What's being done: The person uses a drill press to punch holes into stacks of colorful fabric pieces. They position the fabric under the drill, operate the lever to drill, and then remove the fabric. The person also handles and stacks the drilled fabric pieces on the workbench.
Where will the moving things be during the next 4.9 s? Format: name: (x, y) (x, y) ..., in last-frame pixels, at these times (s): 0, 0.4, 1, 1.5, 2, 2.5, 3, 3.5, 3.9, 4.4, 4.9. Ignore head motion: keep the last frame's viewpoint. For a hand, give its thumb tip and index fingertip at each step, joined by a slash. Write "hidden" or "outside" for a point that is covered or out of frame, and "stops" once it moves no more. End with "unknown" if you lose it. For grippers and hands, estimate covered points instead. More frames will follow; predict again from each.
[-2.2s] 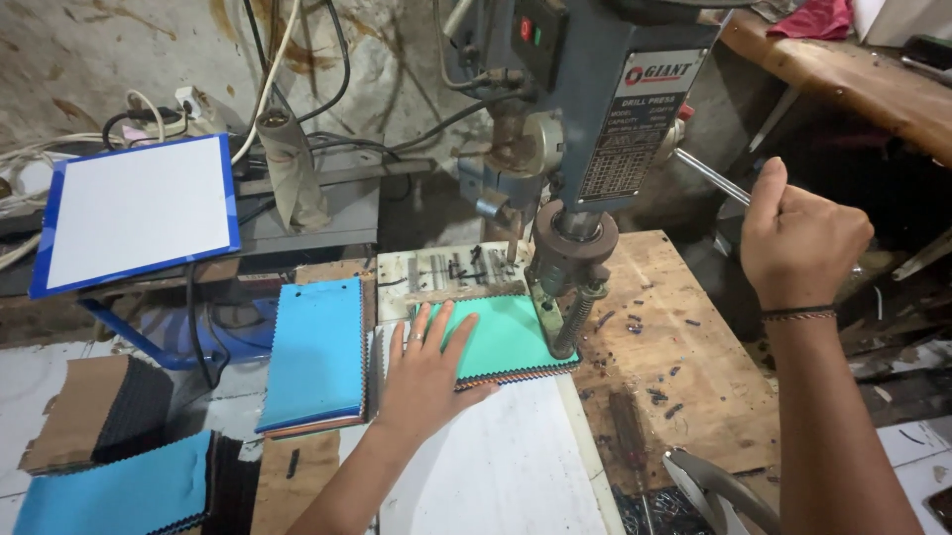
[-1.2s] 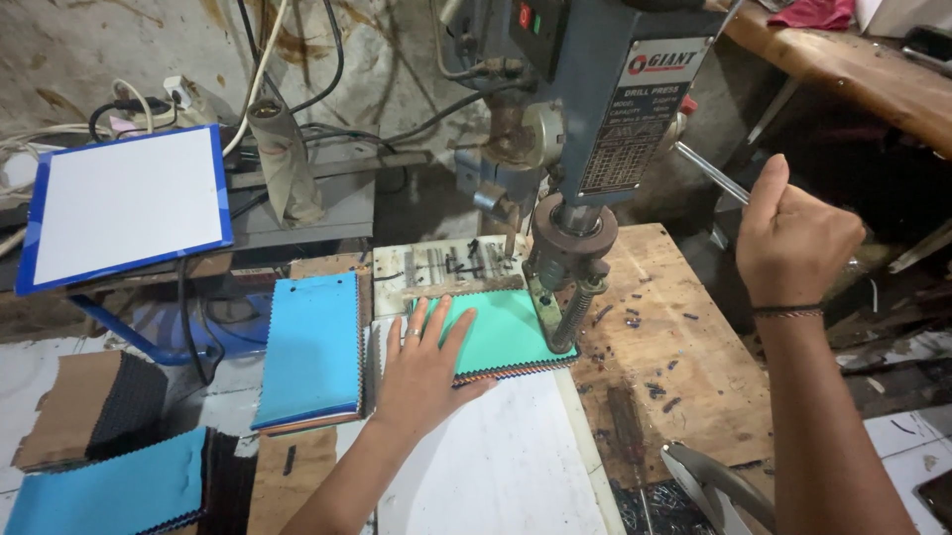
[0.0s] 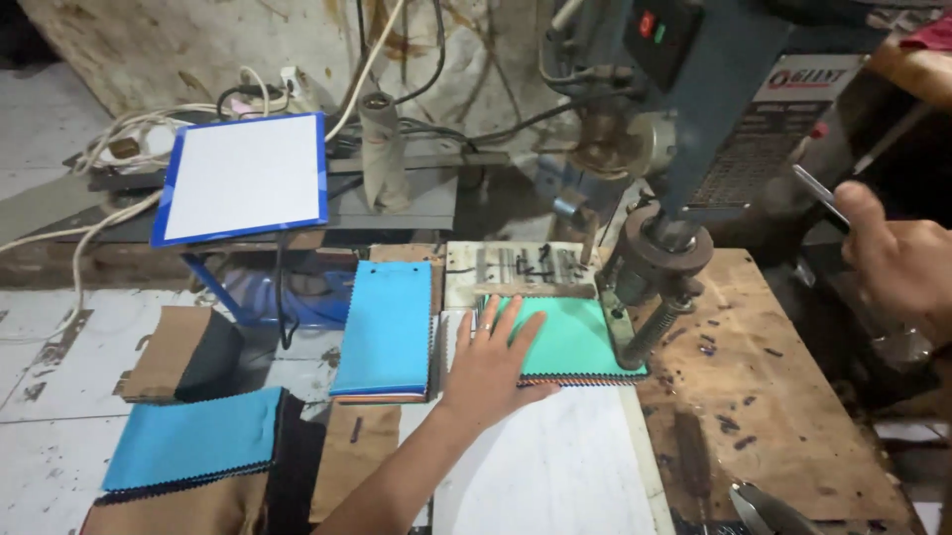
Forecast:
drill press feed lever with red knobs: (833, 205) (833, 183) (829, 188) (823, 196) (817, 196) (817, 199) (812, 199) (811, 199) (813, 206) stops
right hand: (850, 187)/(851, 277) (819, 184)/(841, 246) (833, 191)/(893, 256) (831, 197)/(867, 261) (827, 200)/(858, 261) (824, 202)/(859, 262) (820, 203)/(854, 264) (816, 206)/(847, 265) (802, 212)/(830, 261) (801, 216)/(818, 260) (801, 216)/(821, 265)

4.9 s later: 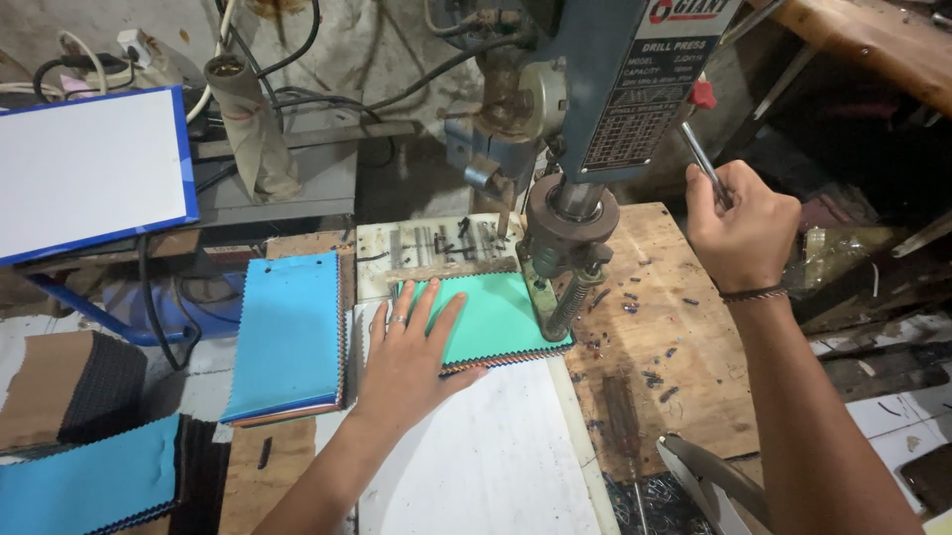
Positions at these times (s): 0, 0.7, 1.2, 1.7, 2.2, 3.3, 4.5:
drill press feed lever with red knobs: (705, 163) (701, 165) (699, 166) (697, 167) (697, 169) (693, 169) (685, 168)
left hand: (486, 371)/(460, 297) (503, 349)/(473, 293) (488, 294)/(508, 291) (506, 291)/(514, 289) (505, 299)/(506, 290) (447, 380)/(424, 295) (447, 382)/(424, 296)
right hand: (699, 170)/(721, 218) (695, 170)/(710, 215) (695, 172)/(712, 216) (691, 174)/(698, 208) (690, 174)/(696, 208) (688, 171)/(707, 211) (682, 171)/(697, 209)

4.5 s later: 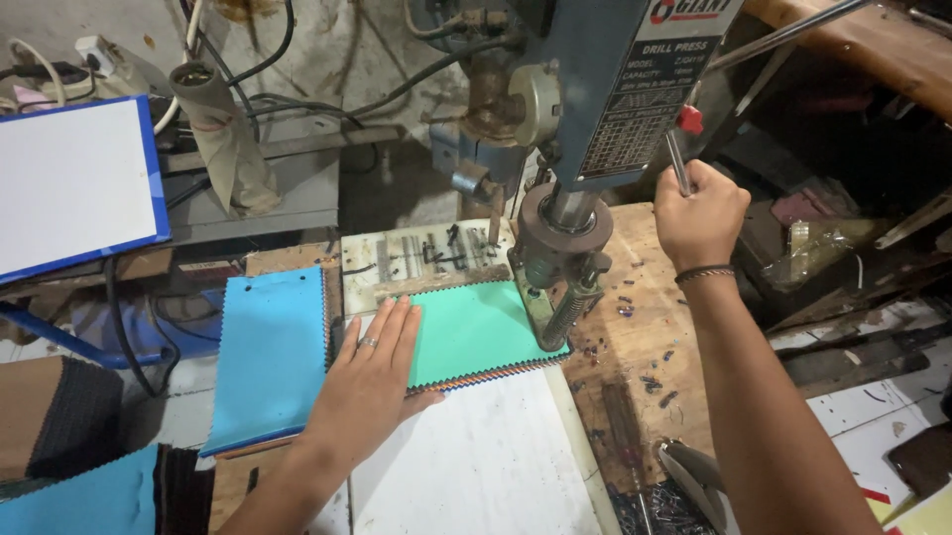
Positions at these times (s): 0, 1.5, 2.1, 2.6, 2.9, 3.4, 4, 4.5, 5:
green and blue fabric swatch stack: (473, 334) (474, 333) (471, 331) (468, 322) (470, 325) (466, 425) outside outside outside
drill press feed lever with red knobs: (680, 169) (666, 168) (739, 153) (795, 86) (807, 17) stops
brown-handled screwdriver: (626, 441) (626, 441) (626, 441) (626, 441) (626, 441) (622, 440) (707, 469) outside outside
left hand: (444, 398)/(416, 310) (444, 397)/(418, 307) (440, 392)/(415, 308) (405, 388)/(424, 332) (408, 367)/(427, 334) (462, 488)/(443, 464) (522, 496)/(485, 420) (520, 481)/(486, 437) (503, 470)/(476, 431)
right hand: (676, 172)/(694, 211) (648, 152)/(669, 189) (742, 162)/(763, 178) (735, 62)/(725, 68) (692, 277)/(678, 246) (600, 418)/(610, 383) (702, 499)/(713, 414) outside outside

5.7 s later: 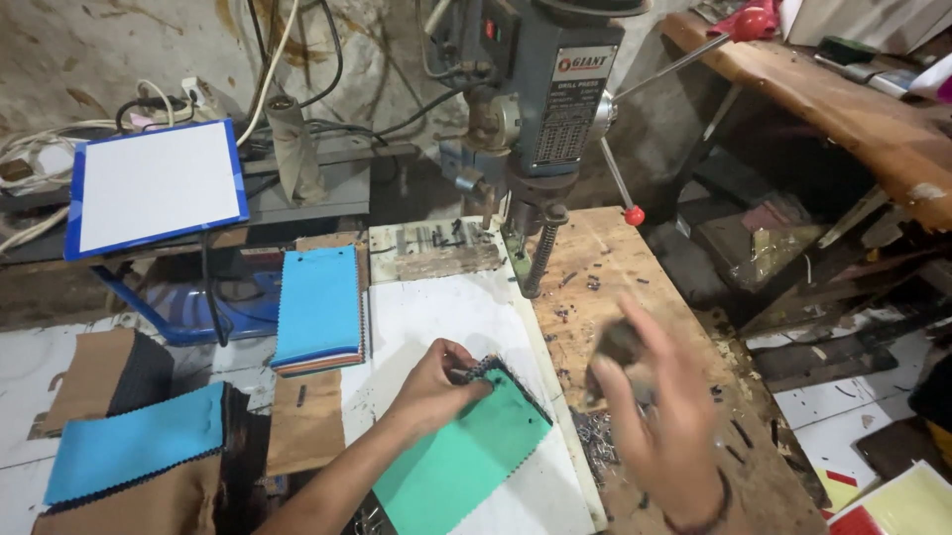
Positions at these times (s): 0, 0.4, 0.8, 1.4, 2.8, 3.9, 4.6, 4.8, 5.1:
green and blue fabric swatch stack: (461, 449) (461, 452) (459, 450) (461, 451) (465, 429) (469, 415) stops
brown-handled screwdriver: (613, 357) (603, 383) (595, 404) stops
black binder clip: (372, 519) (372, 519) (372, 519) (372, 519) (372, 519) (372, 519) (562, 499) (608, 494) (599, 431)
left hand: (488, 385)/(469, 364) (487, 383)/(468, 366) (486, 389)/(466, 354) (484, 393)/(466, 355) (432, 449)/(416, 408) outside/(442, 455) (459, 511)/(452, 461) (470, 524)/(439, 459) (420, 467)/(418, 450)
right hand: (602, 366)/(611, 317) (524, 367)/(519, 344) (489, 380)/(489, 376) (485, 378)/(515, 390) (518, 401)/(522, 366) (541, 519)/outside unknown

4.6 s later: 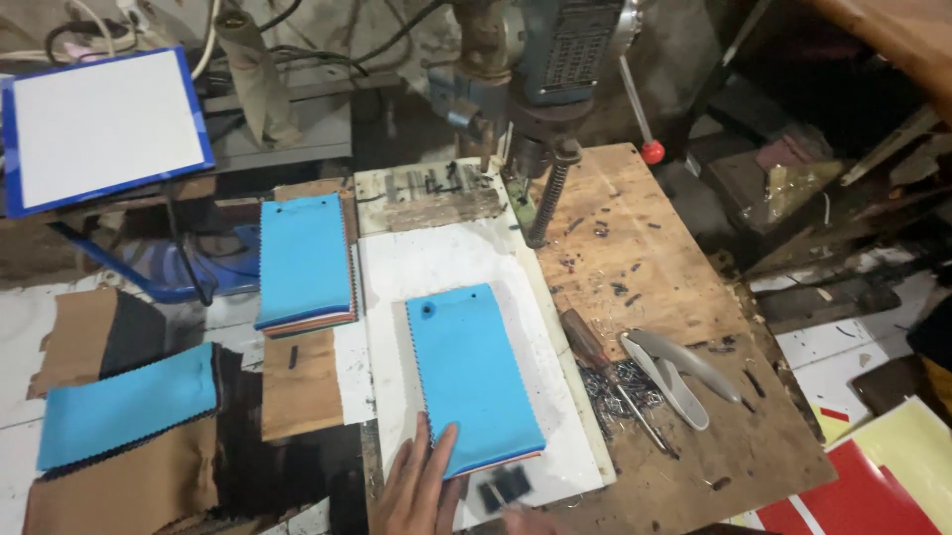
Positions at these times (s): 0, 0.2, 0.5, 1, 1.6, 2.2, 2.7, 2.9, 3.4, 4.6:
green and blue fabric swatch stack: (474, 379) (472, 376) (471, 377) (476, 386) (454, 418) (334, 277) (298, 244) stops
black binder clip: (569, 458) (614, 452) (608, 392) (607, 411) stops
left hand: (461, 475)/(452, 427) (472, 486)/(438, 422) (418, 435)/(415, 413) (450, 413)/(439, 410) (405, 446)/(418, 427) (267, 326)/(261, 279) (253, 268)/(245, 263) (250, 266)/(242, 263) (255, 268)/(246, 266) (128, 358)/(139, 331)

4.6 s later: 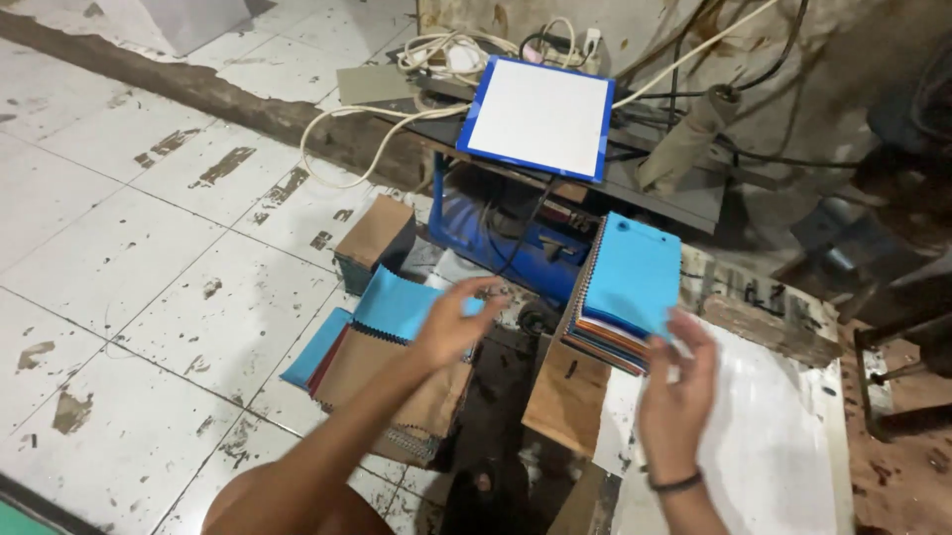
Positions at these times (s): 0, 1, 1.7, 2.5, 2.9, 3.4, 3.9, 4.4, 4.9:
tan-topped fabric swatch stack: (390, 383) (382, 377) (645, 507) (733, 509) stops
left hand: (499, 299)/(501, 279) (335, 352)/(325, 323) outside/(597, 500) outside outside outside outside outside outside
right hand: (648, 340)/(664, 315) (420, 381)/(430, 387) (732, 514)/(705, 473) outside outside outside outside outside outside

